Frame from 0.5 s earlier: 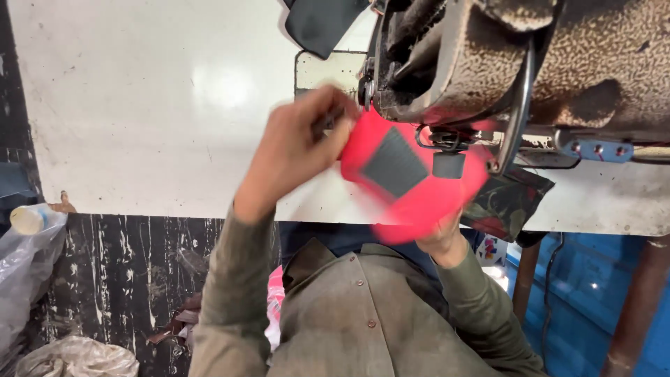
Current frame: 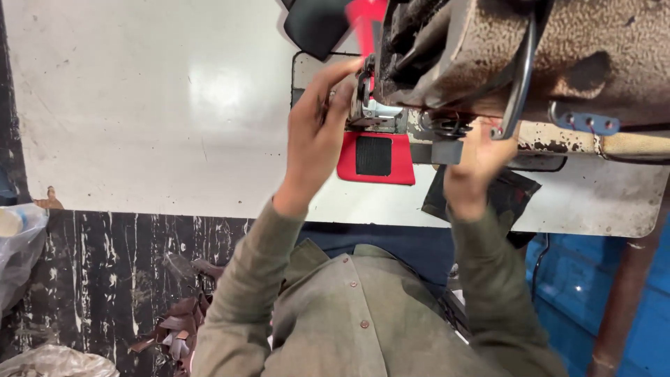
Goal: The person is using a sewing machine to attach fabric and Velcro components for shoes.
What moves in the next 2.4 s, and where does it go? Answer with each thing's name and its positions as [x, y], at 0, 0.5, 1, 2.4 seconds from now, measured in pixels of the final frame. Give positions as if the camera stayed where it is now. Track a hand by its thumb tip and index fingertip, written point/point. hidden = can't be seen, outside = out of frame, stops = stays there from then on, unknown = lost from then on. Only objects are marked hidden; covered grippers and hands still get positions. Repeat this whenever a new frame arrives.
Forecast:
red fabric shoe piece with black Velcro patch: [366, 23] [406, 152] [402, 150] [395, 127]
small dark thread snips: [328, 103] [337, 163] [323, 171] [325, 120]
left hand: [349, 88]/[360, 69] [362, 150]/[360, 118] [353, 155]/[353, 125] [358, 107]/[359, 83]
right hand: [469, 129]/[464, 134] [425, 174]/[445, 150] [412, 187]/[418, 164] [428, 148]/[436, 130]

